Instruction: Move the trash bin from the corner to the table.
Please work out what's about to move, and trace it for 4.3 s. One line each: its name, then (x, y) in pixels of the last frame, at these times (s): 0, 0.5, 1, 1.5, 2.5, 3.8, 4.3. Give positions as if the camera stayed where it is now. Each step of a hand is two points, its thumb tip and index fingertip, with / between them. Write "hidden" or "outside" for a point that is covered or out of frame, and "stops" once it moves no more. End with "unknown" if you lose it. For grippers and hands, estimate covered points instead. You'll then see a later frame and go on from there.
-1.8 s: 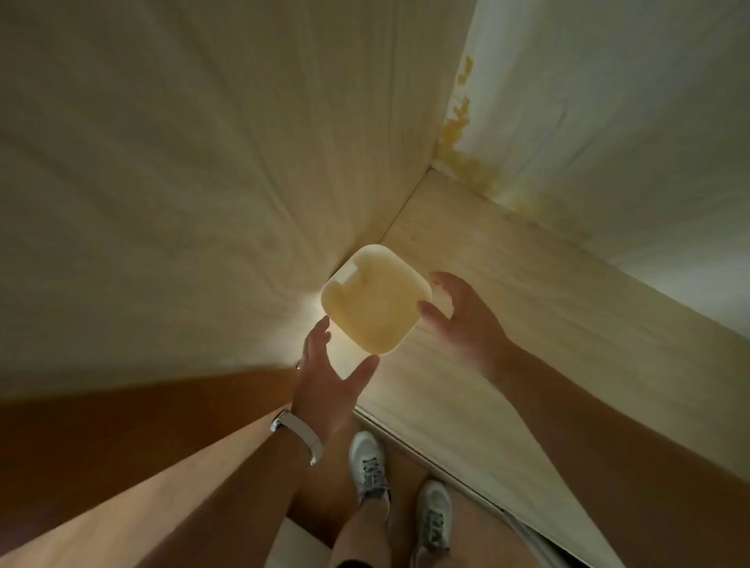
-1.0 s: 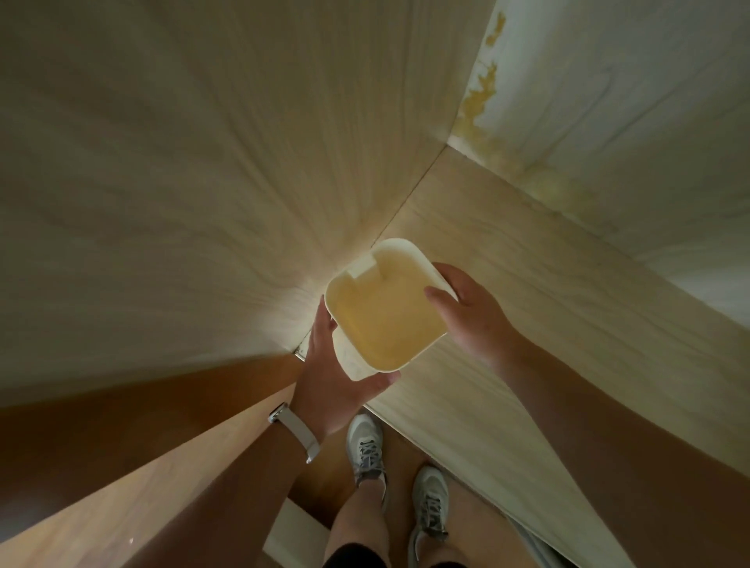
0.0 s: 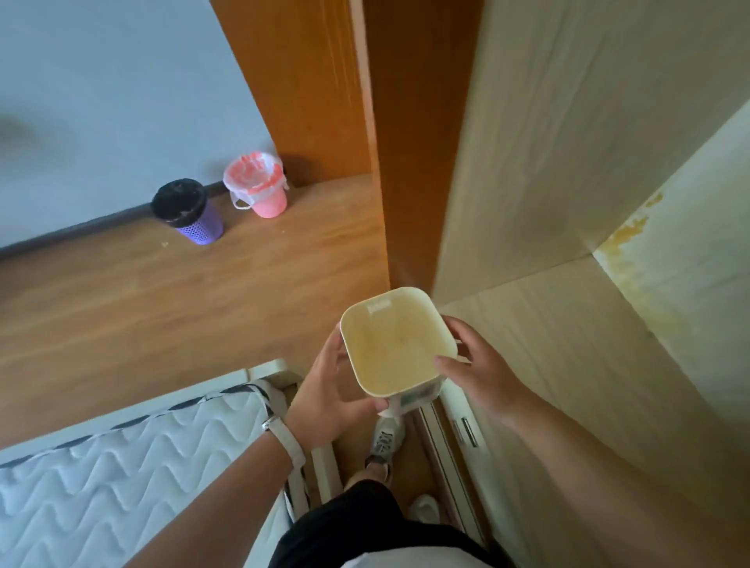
cream plastic trash bin: (398, 347) (235, 284) (97, 231) (25, 220) (14, 91) outside outside
left hand: (394, 404)/(355, 320) (234, 331)/(179, 272) (104, 272)/(48, 229) (31, 248)/outside (34, 103)/outside outside outside
right hand: (434, 359)/(433, 318) (276, 286)/(264, 255) (137, 225)/(116, 202) (70, 209)/(41, 192) (49, 88)/(22, 72) outside outside

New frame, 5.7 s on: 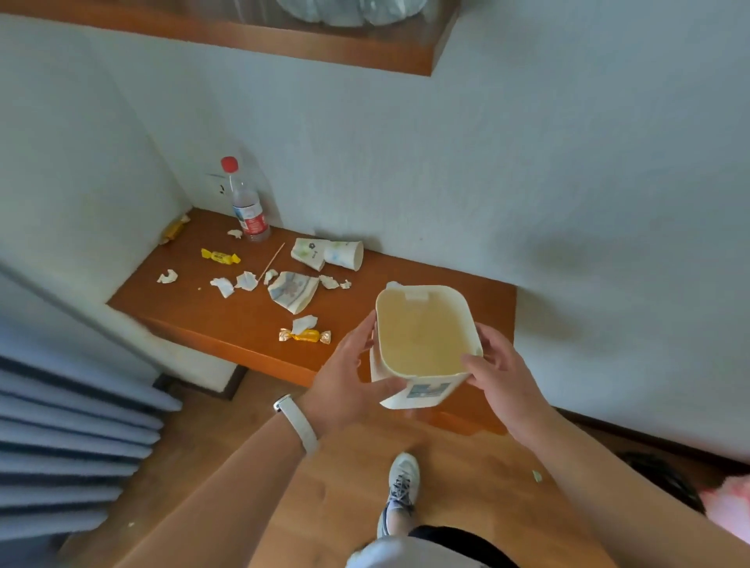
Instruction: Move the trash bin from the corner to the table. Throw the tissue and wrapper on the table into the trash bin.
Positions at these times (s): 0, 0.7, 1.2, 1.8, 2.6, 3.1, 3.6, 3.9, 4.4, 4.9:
cream plastic trash bin: (425, 342) (485, 291) (479, 290) stops
white tissue piece: (394, 285) (394, 285) (394, 285) (394, 285) (394, 285) (397, 302) (387, 295) (402, 272) (476, 259) hidden
white tissue piece: (392, 323) (392, 323) (392, 323) (392, 323) (392, 323) (392, 323) (397, 314) (411, 289) (487, 277) hidden
left hand: (409, 380)/(376, 306) (474, 317)/(460, 264) (463, 313)/(460, 263) (427, 306)/(436, 279) (382, 305)/(396, 294) (386, 298)/(392, 299) (376, 291)/(378, 295) (392, 271)/(394, 271) (465, 259)/(466, 261) (437, 266)/(443, 260)
right hand: (457, 352)/(463, 324) (513, 305)/(523, 285) (503, 307)/(516, 288) (505, 307)/(519, 300) (383, 342)/(395, 331) (390, 334)/(394, 333) (399, 324)/(398, 330) (412, 302)/(411, 304) (490, 288)/(488, 293) (465, 282)/(470, 280)

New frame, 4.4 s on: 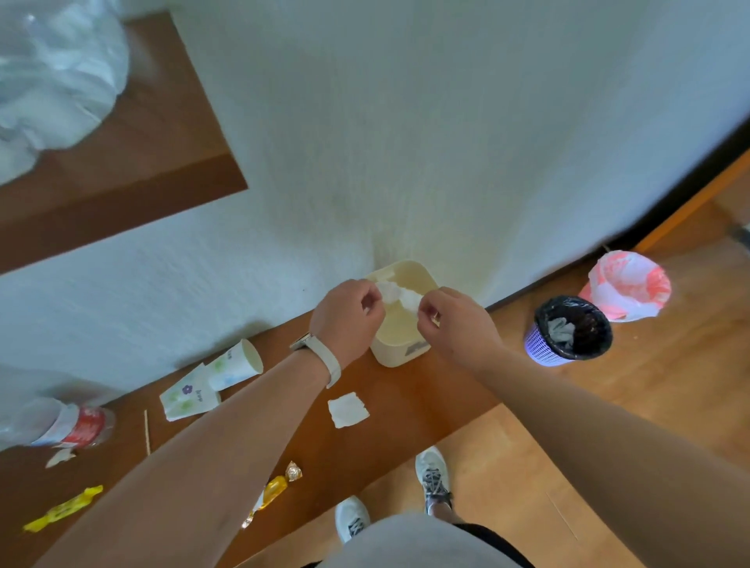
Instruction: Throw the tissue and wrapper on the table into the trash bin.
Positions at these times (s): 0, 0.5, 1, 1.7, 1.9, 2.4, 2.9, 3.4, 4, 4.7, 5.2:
square white tissue piece: (348, 410) (348, 410) (348, 410) (339, 413) (348, 418) (335, 394) (396, 303) hidden hidden hidden hidden
gold candy wrapper: (273, 490) (273, 490) (273, 490) (273, 490) (275, 473) (285, 423) (361, 321) (413, 311) hidden hidden hidden
folded white tissue piece: (255, 480) (255, 480) (255, 480) (255, 480) (255, 480) (255, 480) (255, 480) (255, 480) (255, 480) (255, 480) (265, 466)
left hand: (379, 299)/(381, 300) (357, 324)/(355, 311) (294, 438)/(284, 410) (283, 500)/(283, 474) (280, 492)/(283, 473) (291, 438)/(294, 420) (353, 335)/(358, 315) (398, 316)/(404, 307) (343, 379)/(330, 352) (245, 518)/(236, 490) (266, 498)/(264, 475)
right hand: (422, 310)/(422, 315) (395, 321)/(394, 310) (331, 408)/(328, 400) (357, 422)/(345, 416) (361, 419)/(357, 422) (350, 398)/(344, 399) (402, 306)/(398, 306) (427, 315)/(424, 311) (374, 354)/(353, 334) (282, 443)/(263, 427) (251, 423)/(231, 411)

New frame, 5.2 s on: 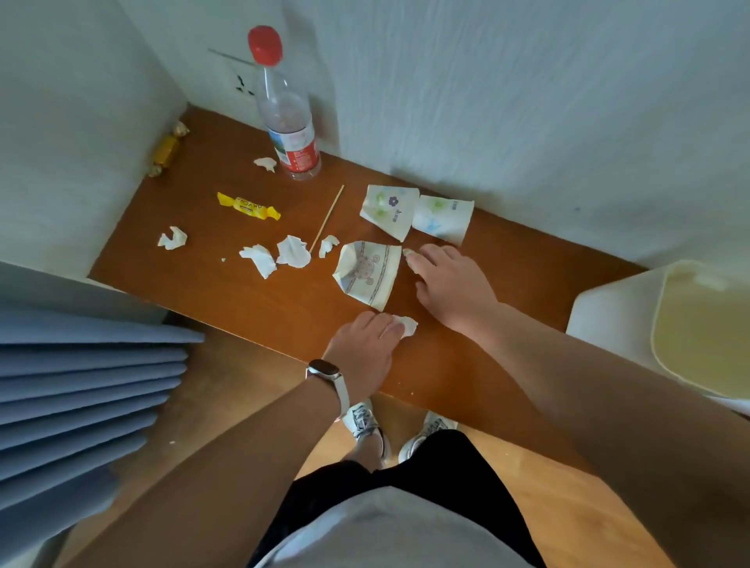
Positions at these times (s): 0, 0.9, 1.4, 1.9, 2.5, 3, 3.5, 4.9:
folded white tissue piece: (404, 326) (417, 333) (607, 312) (720, 353) hidden hidden hidden hidden
off-white tissue scrap: (409, 253) (448, 275) (649, 287) (725, 357) hidden hidden hidden hidden
tiny tissue scrap: (441, 268) (441, 268) (441, 268) (441, 268) (441, 268) (441, 268) (441, 268) (748, 344)
flattened gray-patterned paper cup: (368, 273) (368, 273) (368, 273) (368, 273) (368, 273) (368, 273) (372, 271) (653, 318)
left hand: (387, 350)/(398, 331) (406, 339)/(411, 330) (594, 320)/(601, 305) (711, 346)/(712, 334) (558, 335)/(558, 288) (366, 309)/(366, 272) (361, 268)/(351, 243) (639, 283)/(648, 266)
right hand: (421, 281)/(412, 254) (467, 292)/(461, 287) (676, 322)/(677, 311) outside (611, 336)/(601, 294) (458, 307)/(449, 274) (429, 280)/(432, 256) (737, 334)/outside

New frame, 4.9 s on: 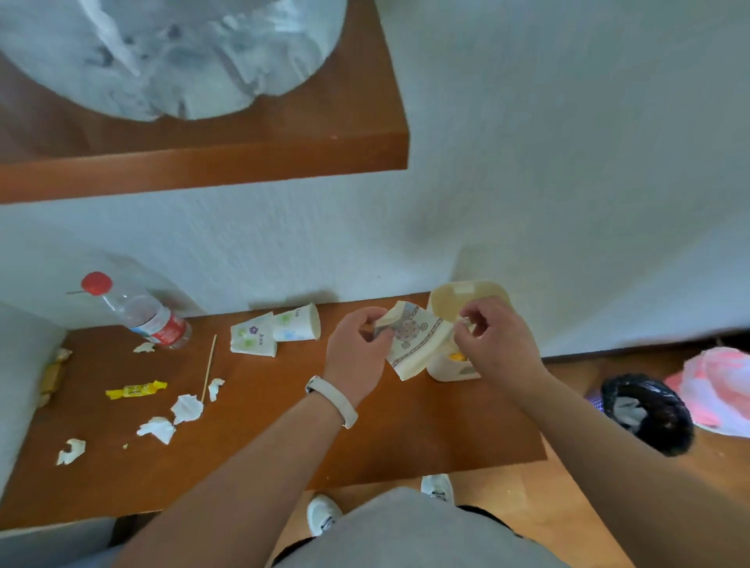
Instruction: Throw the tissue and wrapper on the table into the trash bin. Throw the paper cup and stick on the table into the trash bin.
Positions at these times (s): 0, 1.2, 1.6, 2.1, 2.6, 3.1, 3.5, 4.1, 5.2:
crumpled white tissue: (157, 430) (157, 430) (157, 430) (157, 430) (162, 436) (165, 435) (195, 401) (401, 328) hidden
small twisted tissue scrap: (216, 388) (216, 388) (216, 388) (216, 388) (220, 401) (248, 394) (274, 388) (457, 327) hidden
left hand: (388, 323)/(389, 310) (313, 391)/(297, 360) (181, 442)/(172, 410) (141, 452)/(140, 428) (155, 450)/(161, 444) (157, 441)/(164, 432) (190, 405)/(197, 394) (399, 332)/(407, 326) (312, 375)/(307, 348)
right hand: (459, 324)/(462, 319) (359, 354)/(350, 330) (251, 399)/(249, 374) (205, 415)/(201, 390) (219, 406)/(213, 398) (237, 403)/(227, 401) (264, 392)/(258, 385) (446, 325)/(442, 315) (347, 346)/(340, 319)

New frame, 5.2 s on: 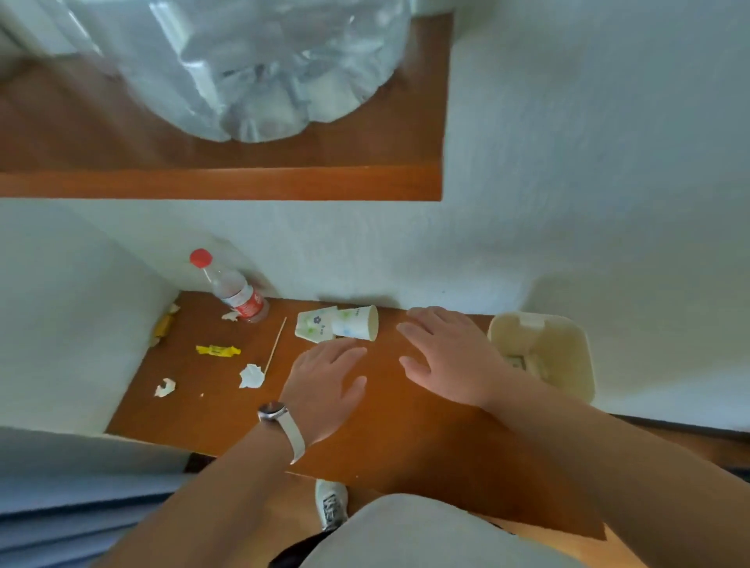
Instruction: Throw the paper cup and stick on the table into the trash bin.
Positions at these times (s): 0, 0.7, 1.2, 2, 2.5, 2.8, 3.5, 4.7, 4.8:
round crumpled white tissue: (252, 376) (252, 376) (256, 380) (262, 366) (356, 335) (452, 339) hidden hidden hidden
crushed purple-flower paper cup: (315, 324) (315, 324) (308, 331) (315, 345) (420, 335) (523, 351) (510, 358) hidden hidden
white floral paper cup: (355, 323) (355, 323) (355, 323) (355, 323) (355, 323) (355, 323) hidden (178, 426) (184, 428)
left hand: (364, 375)/(364, 348) (235, 371)/(240, 352) (251, 384)/(258, 369) (259, 359)/(266, 358) (352, 330)/(360, 329) (452, 328)/(461, 331) (462, 338)/(477, 322) (164, 426)/(156, 401) (167, 429)/(158, 403)
right hand: (401, 356)/(401, 327) (302, 338)/(308, 319) (302, 339)/(307, 310) (310, 345)/(319, 320) (415, 335)/(435, 306) (519, 347)/(548, 320) (521, 353)/(540, 332) (254, 356)/(275, 343) (255, 357)/(277, 342)

